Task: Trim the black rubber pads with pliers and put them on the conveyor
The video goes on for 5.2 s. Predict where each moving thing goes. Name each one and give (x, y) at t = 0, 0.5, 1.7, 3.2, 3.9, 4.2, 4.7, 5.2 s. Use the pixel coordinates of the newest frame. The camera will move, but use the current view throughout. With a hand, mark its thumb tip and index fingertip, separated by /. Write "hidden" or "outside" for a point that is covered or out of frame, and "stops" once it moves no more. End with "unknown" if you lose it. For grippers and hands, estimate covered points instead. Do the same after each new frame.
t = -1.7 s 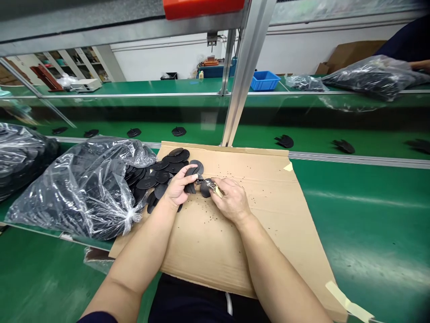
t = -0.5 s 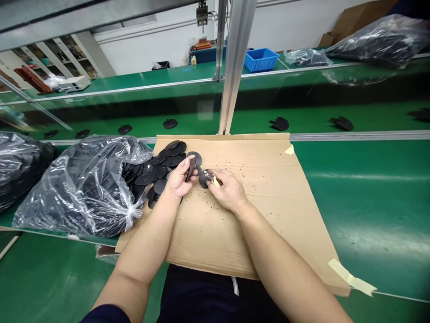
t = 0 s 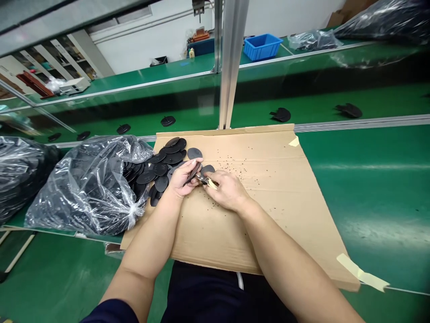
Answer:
small cutting pliers with cream handles: (208, 181) (208, 183) (212, 175) (237, 167) (228, 167) (233, 164) (237, 165) (228, 167)
black oval rubber pad: (208, 171) (208, 171) (208, 171) (223, 161) (204, 166) (206, 165) (215, 171) (211, 170)
black notched rubber pad with pins: (193, 172) (194, 174) (193, 160) (197, 165) (189, 159) (191, 159) (202, 167) (202, 168)
left hand: (198, 161)/(201, 160) (199, 162)/(202, 162) (188, 153)/(188, 154) (201, 160)/(202, 163) (203, 163)/(200, 158) (204, 163)/(201, 158) (209, 166)/(213, 167) (213, 169)/(211, 164)
right hand: (207, 185)/(202, 176) (209, 187)/(203, 180) (208, 180)/(207, 171) (225, 167)/(228, 163) (214, 169)/(220, 164) (218, 164)/(223, 163) (221, 165)/(225, 162) (216, 170)/(220, 170)

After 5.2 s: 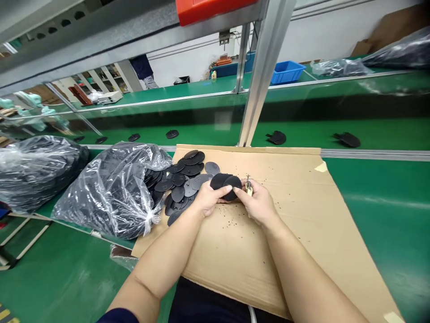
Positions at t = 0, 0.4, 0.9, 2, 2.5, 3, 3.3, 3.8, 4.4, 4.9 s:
small cutting pliers with cream handles: (249, 187) (247, 188) (253, 186) (253, 187) (250, 184) (267, 186) (252, 193) (246, 198) (248, 188) (252, 190)
black oval rubber pad: (231, 188) (228, 188) (227, 187) (225, 190) (221, 188) (225, 186) (224, 187) (225, 188) (220, 182) (227, 195)
black notched rubber pad with pins: (221, 184) (221, 184) (220, 185) (217, 188) (214, 186) (221, 184) (220, 188) (221, 189) (215, 179) (222, 195)
left hand: (233, 187)/(230, 180) (234, 188)/(230, 179) (234, 189)/(230, 180) (241, 194)/(228, 192) (239, 193)/(224, 189) (229, 184)/(232, 185) (228, 183)/(231, 184) (226, 184)/(230, 184) (227, 185)/(217, 172) (230, 196)/(228, 197)
right hand: (235, 188)/(238, 188) (235, 190)/(236, 187) (240, 183)/(240, 180) (242, 179)/(244, 192) (240, 178)/(243, 190) (248, 182)/(246, 180) (240, 193)/(236, 187) (237, 194)/(231, 190) (235, 188)/(231, 184) (241, 189)/(237, 185)

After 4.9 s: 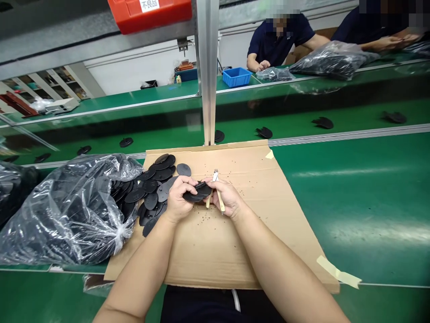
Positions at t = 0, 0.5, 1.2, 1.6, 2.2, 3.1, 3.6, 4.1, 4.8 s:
small cutting pliers with cream handles: (216, 184) (216, 184) (213, 188) (212, 190) (208, 193) (223, 181) (222, 182) (223, 177) (202, 187)
black oval rubber pad: (198, 192) (198, 193) (196, 185) (196, 185) (194, 188) (164, 133) (164, 140) stops
black notched rubber pad with pins: (194, 193) (195, 194) (194, 187) (194, 187) (192, 190) (163, 134) (164, 141) stops
black notched rubber pad with pins: (219, 135) (219, 135) (219, 135) (219, 135) (219, 135) (219, 135) (207, 136) (192, 136) (182, 186)
left hand: (199, 193)/(196, 194) (203, 195)/(195, 193) (196, 182)/(197, 183) (198, 182)/(198, 185) (192, 183)/(198, 189) (166, 140)/(165, 130) (205, 140)/(201, 135) (188, 136)/(182, 131) (177, 178)/(176, 173)
right hand: (207, 184)/(204, 181) (207, 183)/(206, 181) (203, 186)/(199, 184) (203, 186)/(200, 185) (199, 190)/(195, 190) (216, 177)/(215, 172) (215, 176)/(215, 173) (212, 174)/(222, 170) (197, 191)/(195, 179)

